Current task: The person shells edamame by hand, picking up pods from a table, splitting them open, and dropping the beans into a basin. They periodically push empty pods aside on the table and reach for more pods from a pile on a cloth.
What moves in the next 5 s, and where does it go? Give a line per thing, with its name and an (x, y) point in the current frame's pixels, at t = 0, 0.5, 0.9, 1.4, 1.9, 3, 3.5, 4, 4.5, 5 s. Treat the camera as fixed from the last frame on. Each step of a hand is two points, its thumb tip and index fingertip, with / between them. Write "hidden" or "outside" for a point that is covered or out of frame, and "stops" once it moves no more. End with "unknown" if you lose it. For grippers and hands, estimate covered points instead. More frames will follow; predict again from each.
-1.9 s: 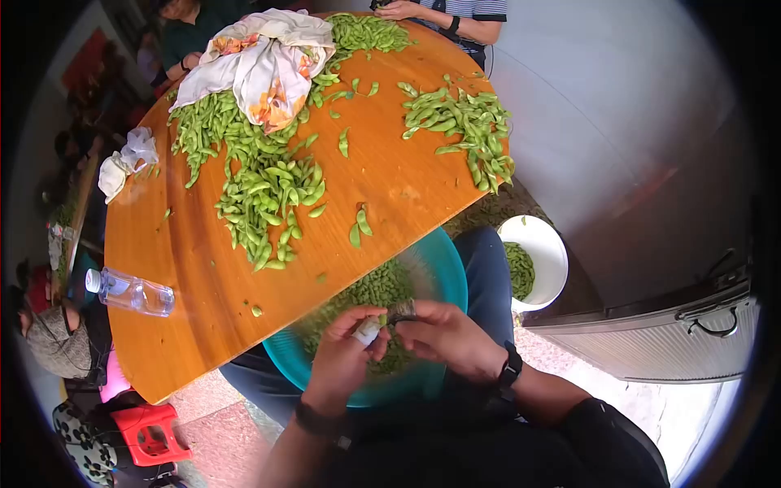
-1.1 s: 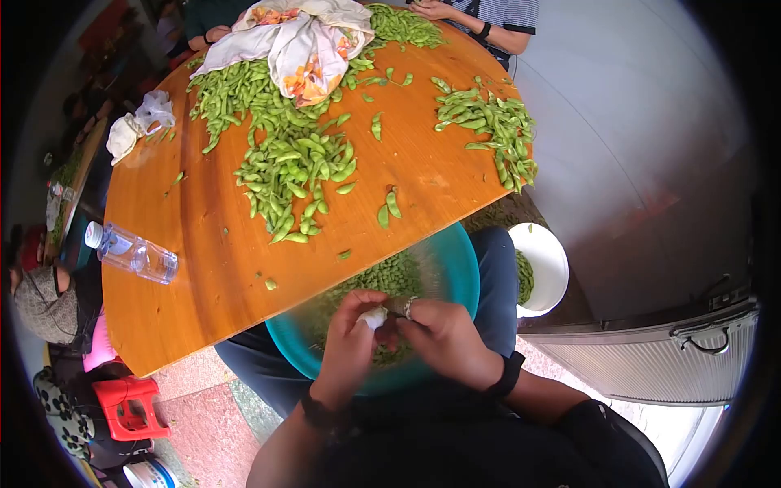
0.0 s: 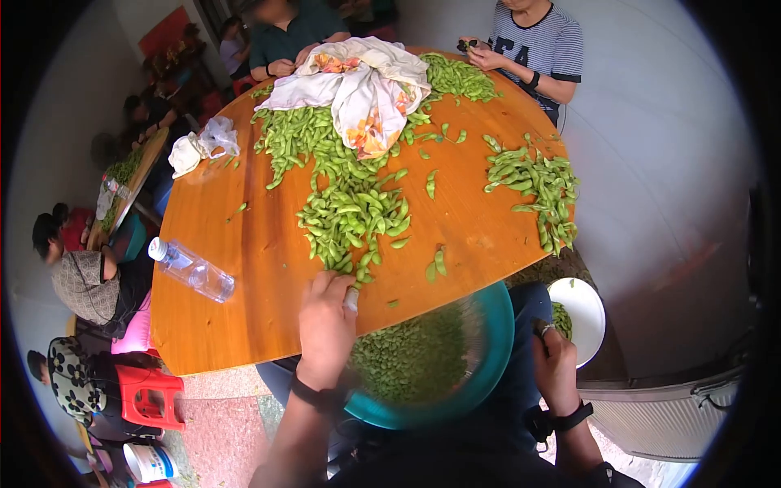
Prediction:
small dark metal shelling tool: (542, 329) (461, 333) (456, 346) (456, 350) (455, 348) (571, 329) (456, 311) (448, 327) (452, 331) (457, 346)
green edamame pod: (347, 279) (439, 330) (443, 343) (443, 350) (440, 350) hidden hidden hidden hidden hidden
green edamame pod: hidden hidden hidden hidden hidden hidden (427, 301) (434, 326) (440, 332) (427, 353)
left hand: (350, 294)/(351, 281) (423, 345)/(438, 316) (434, 356)/(444, 329) (434, 360)/(443, 339) (431, 353)/(434, 339) (401, 271)/(394, 252) (418, 319)/(430, 290) (425, 340)/(432, 306) (425, 346)/(450, 336) (434, 359)/(443, 346)
right hand: (538, 339)/(542, 343) (460, 350)/(458, 360) (452, 362)/(451, 371) (451, 363)/(445, 362) (459, 364)/(459, 365) (570, 338)/(571, 339) (463, 326)/(453, 325) (444, 344)/(444, 354) (444, 345)/(442, 351) (450, 353)/(448, 355)

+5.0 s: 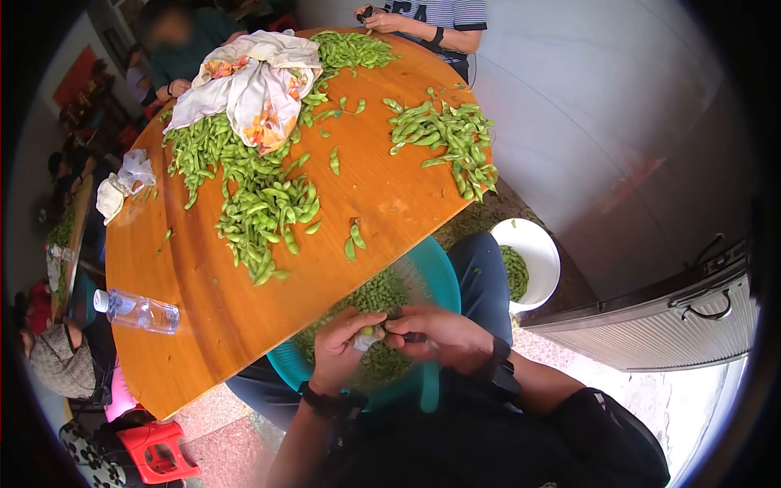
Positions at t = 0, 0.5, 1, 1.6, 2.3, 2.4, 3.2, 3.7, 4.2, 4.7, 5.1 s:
small dark metal shelling tool: (394, 316) (390, 316) (396, 321) (395, 321) (395, 314) (398, 310) (397, 322) (397, 325) (398, 320) (520, 236) (517, 279)
green edamame pod: hidden hidden hidden hidden hidden hidden (383, 312) (383, 326) (386, 323) (502, 215) hidden
left hand: (377, 335)/(381, 320) (370, 329)/(366, 296) (378, 340)/(378, 310) (370, 331)/(379, 316) (361, 331)/(373, 315) (371, 330)/(379, 318) (381, 338)/(381, 312) (377, 339)/(377, 324) (380, 333)/(382, 309) (381, 324)/(385, 312) (405, 320)/(408, 315)
right hand: (389, 325)/(389, 328) (392, 334)/(402, 344) (396, 338)/(402, 340) (394, 332)/(397, 337) (396, 327)/(389, 326) (395, 321)/(388, 319) (394, 335)/(402, 348) (395, 339)/(391, 339) (403, 334)/(406, 333) (516, 249)/(521, 253) (518, 289)/(522, 291)

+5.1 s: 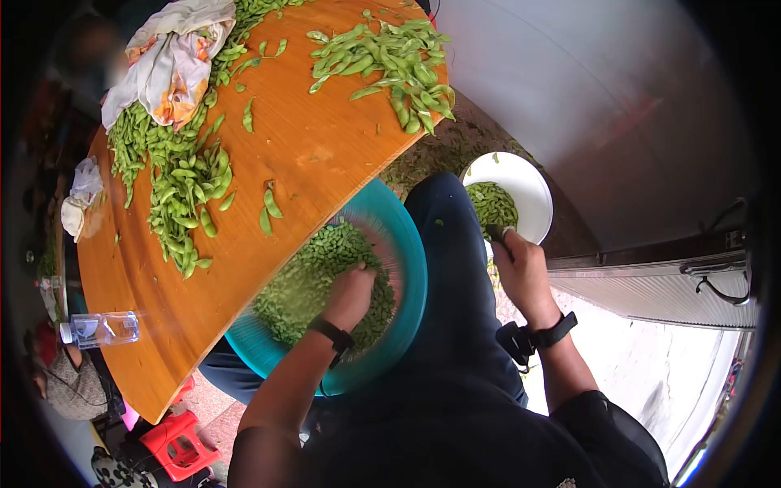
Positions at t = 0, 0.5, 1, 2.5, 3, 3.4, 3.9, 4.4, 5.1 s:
small dark metal shelling tool: (495, 233) (352, 286) (469, 204) (338, 301) (517, 213) (397, 278) (542, 189) (516, 221) (268, 276)
green edamame pod: (203, 262) (203, 262) (203, 262) (327, 305) hidden hidden hidden hidden hidden
green edamame pod: (265, 221) (265, 221) (265, 221) (265, 221) (265, 221) (265, 221) hidden hidden (270, 270)
left hand: (367, 284)/(372, 278) (329, 295)/(338, 275) (238, 307)/(236, 290) (311, 316)/(321, 294) (351, 304)/(354, 303) (358, 298)/(360, 293) (252, 237)/(248, 218) (305, 196)/(290, 191) (259, 304)/(254, 259)
right hand: (497, 246)/(503, 248) (355, 305)/(363, 320) (471, 213)/(462, 217) (341, 319)/(334, 325) (516, 219)/(523, 228) (388, 295)/(400, 287) (533, 194)/(541, 188) (515, 232)/(516, 229) (275, 294)/(282, 306)

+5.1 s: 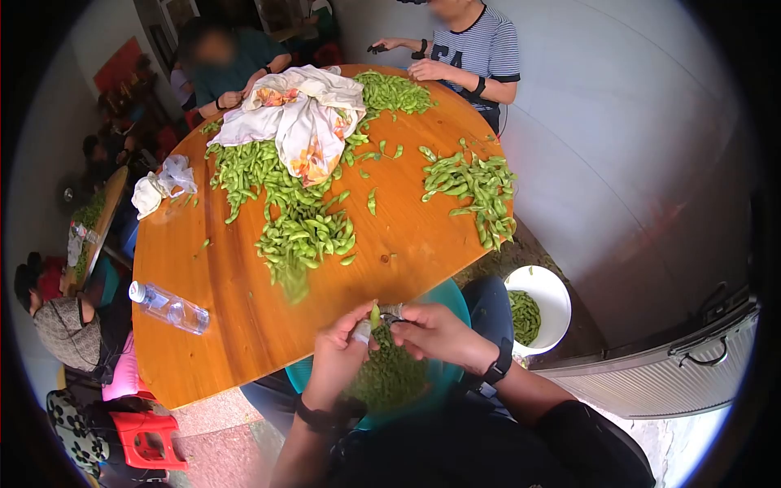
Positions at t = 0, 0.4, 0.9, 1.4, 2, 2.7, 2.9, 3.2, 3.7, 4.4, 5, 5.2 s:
small dark metal shelling tool: (392, 316) (396, 325) (406, 335) (414, 333) (413, 335) (412, 340) (413, 342) (415, 344) (409, 342) (512, 291) (431, 309) (428, 319)
green edamame pod: (375, 316) (381, 326) (391, 337) (397, 335) (392, 329) hidden hidden hidden hidden hidden hidden hidden
green edamame pod: hidden hidden hidden hidden hidden (398, 342) (397, 345) (398, 349) (392, 344) (494, 286) hidden hidden
green edamame pod: (348, 260) (348, 260) (348, 260) (348, 260) (348, 260) (348, 260) (348, 260) (348, 260) (348, 260) (348, 260) (403, 304) (408, 320)
left hand: (365, 336)/(374, 304) (376, 337)/(379, 314) (385, 349)/(393, 331) (384, 340)/(385, 327) (389, 339)/(392, 324) (390, 352)/(402, 327) (391, 356)/(402, 331) (393, 357)/(403, 338) (389, 346)/(398, 345) (384, 352)/(386, 343) (398, 313)/(400, 300) (405, 327)/(407, 313)
right hand: (394, 328)/(395, 337) (394, 340)/(395, 347) (408, 347)/(401, 353) (413, 346)/(413, 342) (415, 348)/(423, 353) (412, 352)/(415, 358) (411, 353)/(412, 360) (414, 353)/(417, 357) (410, 350)/(406, 349) (507, 304)/(511, 309) (438, 324)/(437, 334) (429, 333)/(431, 346)

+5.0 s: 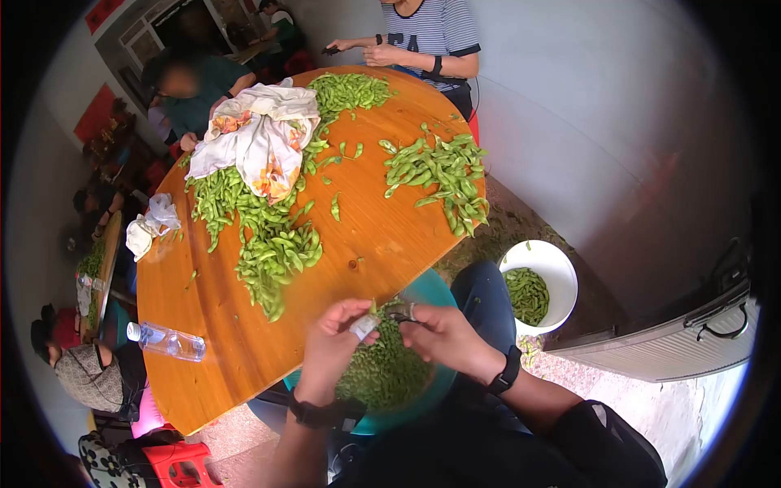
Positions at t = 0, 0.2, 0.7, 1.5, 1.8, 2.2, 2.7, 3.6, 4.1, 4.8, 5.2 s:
small dark metal shelling tool: (398, 312) (395, 324) (399, 336) (398, 349) (523, 283) (500, 304) (391, 315) (385, 348) (384, 347) (514, 287) (503, 308)
green edamame pod: (373, 309) (381, 324) (387, 338) (390, 347) hidden hidden hidden hidden hidden hidden hidden
green edamame pod: hidden hidden hidden hidden hidden hidden (366, 307) (372, 352) (375, 350) hidden hidden
left hand: (367, 319)/(368, 306) (376, 333)/(377, 318) (379, 347)/(382, 338) (382, 352)/(384, 338) (350, 325)/(352, 314) (318, 263)/(310, 261) (360, 321)/(359, 312) (365, 362)/(371, 346) (372, 355)/(376, 342) (346, 338)/(346, 329) (319, 245)/(312, 241)
right hand: (407, 327)/(408, 337) (398, 338)/(401, 351) (398, 349)/(391, 355) (409, 362)/(405, 358) (520, 298)/(525, 304) (498, 313)/(503, 314) (395, 329)/(399, 339) (386, 359)/(386, 366) (388, 359)/(388, 362) (513, 298)/(516, 303) (501, 318)/(504, 319)

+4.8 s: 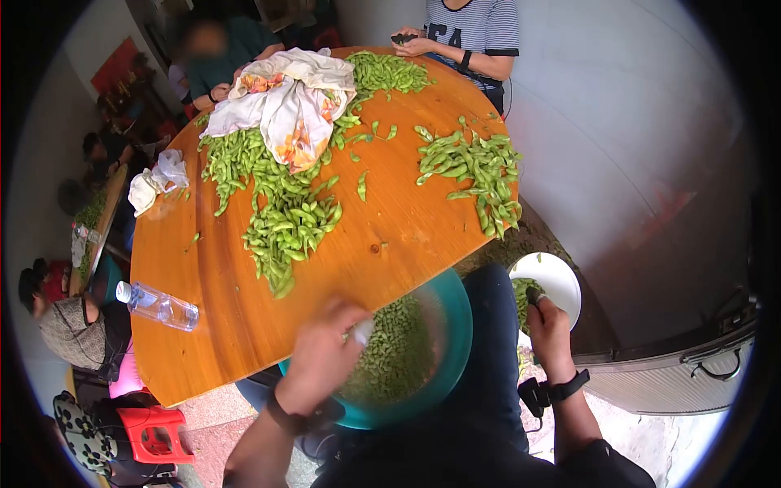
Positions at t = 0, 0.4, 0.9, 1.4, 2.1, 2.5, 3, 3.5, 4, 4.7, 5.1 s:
small dark metal shelling tool: (535, 296) (519, 316) (415, 310) (400, 344) (394, 346) (392, 341) (388, 349) (402, 342) (403, 340) (400, 342) (420, 330)
green edamame pod: hidden hidden (393, 305) (386, 343) (375, 347) (366, 346) (377, 351) (382, 346) (388, 344) (383, 348) (400, 336)
left hand: (362, 328)/(363, 318) (342, 224)/(335, 218) (374, 329)/(395, 300) (376, 355)/(383, 333) (371, 354)/(380, 342) (363, 353)/(368, 336) (378, 362)/(376, 335) (378, 352)/(389, 337) (382, 349)/(393, 347) (390, 358)/(397, 348) (386, 366)/(394, 346)
right hand: (532, 307)/(534, 313) (515, 326)/(518, 327) (421, 324)/(422, 339) (398, 360)/(402, 373) (394, 352)/(394, 356) (392, 355)/(398, 362) (390, 364)/(395, 368) (399, 354)/(394, 360) (400, 350)/(392, 346) (398, 351)/(389, 350) (420, 342)/(413, 334)

